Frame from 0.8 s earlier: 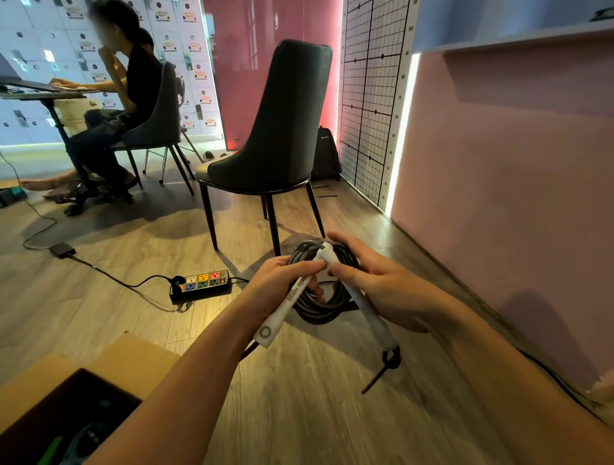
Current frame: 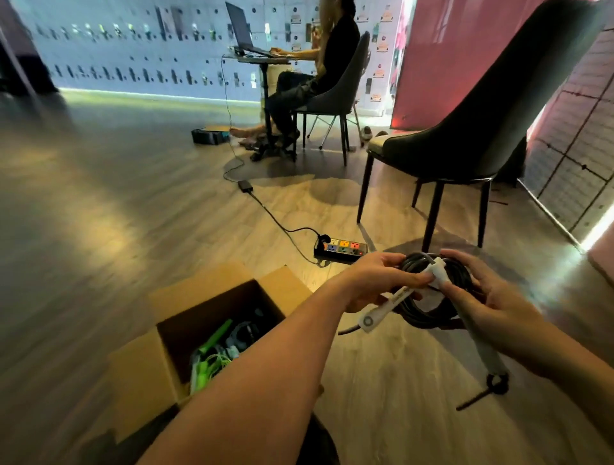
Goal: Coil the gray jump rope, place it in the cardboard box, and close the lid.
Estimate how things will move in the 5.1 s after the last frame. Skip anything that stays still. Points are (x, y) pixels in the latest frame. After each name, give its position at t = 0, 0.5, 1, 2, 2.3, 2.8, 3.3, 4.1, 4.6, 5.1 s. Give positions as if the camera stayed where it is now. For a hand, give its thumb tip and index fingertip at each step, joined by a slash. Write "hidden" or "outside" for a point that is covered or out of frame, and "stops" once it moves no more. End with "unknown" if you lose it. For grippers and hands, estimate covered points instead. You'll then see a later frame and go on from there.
gray jump rope with white handles: (432, 290) (279, 314) (283, 336) (338, 293) (319, 310) (304, 334) (318, 347) (320, 350) (318, 341) (318, 341)
brown cardboard box: (219, 345) (219, 345) (219, 345) (219, 345) (219, 345) (219, 345) (219, 345) (219, 345) (317, 335) (317, 327)
left hand: (424, 280)/(418, 275) (282, 306)/(280, 315) (288, 329)/(282, 342) (335, 292)/(333, 291) (317, 309)/(314, 309) (303, 332)/(295, 331) (321, 347)/(306, 338) (312, 336)/(303, 334) (254, 321)/(229, 319) (260, 291)/(258, 294)
right hand: (437, 288)/(430, 253) (284, 304)/(279, 284) (287, 329)/(281, 315) (340, 289)/(333, 276) (323, 307)/(315, 294) (305, 326)/(298, 315) (321, 338)/(320, 334) (328, 348)/(331, 343) (384, 317)/(398, 301) (383, 295)/(394, 298)

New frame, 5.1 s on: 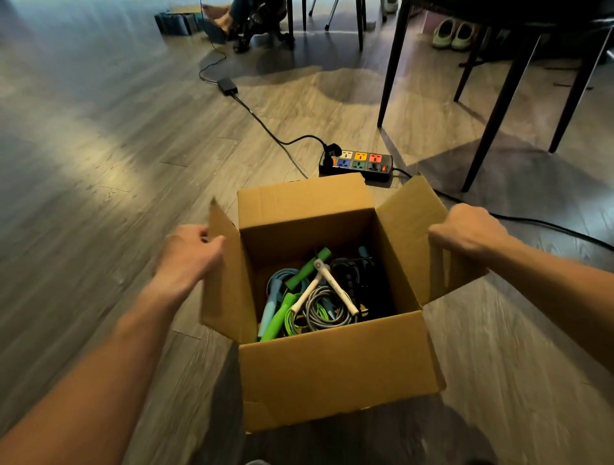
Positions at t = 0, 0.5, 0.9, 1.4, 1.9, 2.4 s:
brown cardboard box: (321, 292) (324, 289) (319, 288) (318, 273) stops
left hand: (226, 233)/(225, 238) (240, 335)/(256, 294) (255, 354)/(258, 308) (265, 271)/(240, 257) (216, 207)/(254, 223) (310, 300)/(292, 263)
right hand: (431, 231)/(449, 236) (412, 285)/(380, 266) (420, 321)/(391, 291) (393, 291)/(395, 257) (395, 290)/(399, 260) (316, 299)/(308, 267)

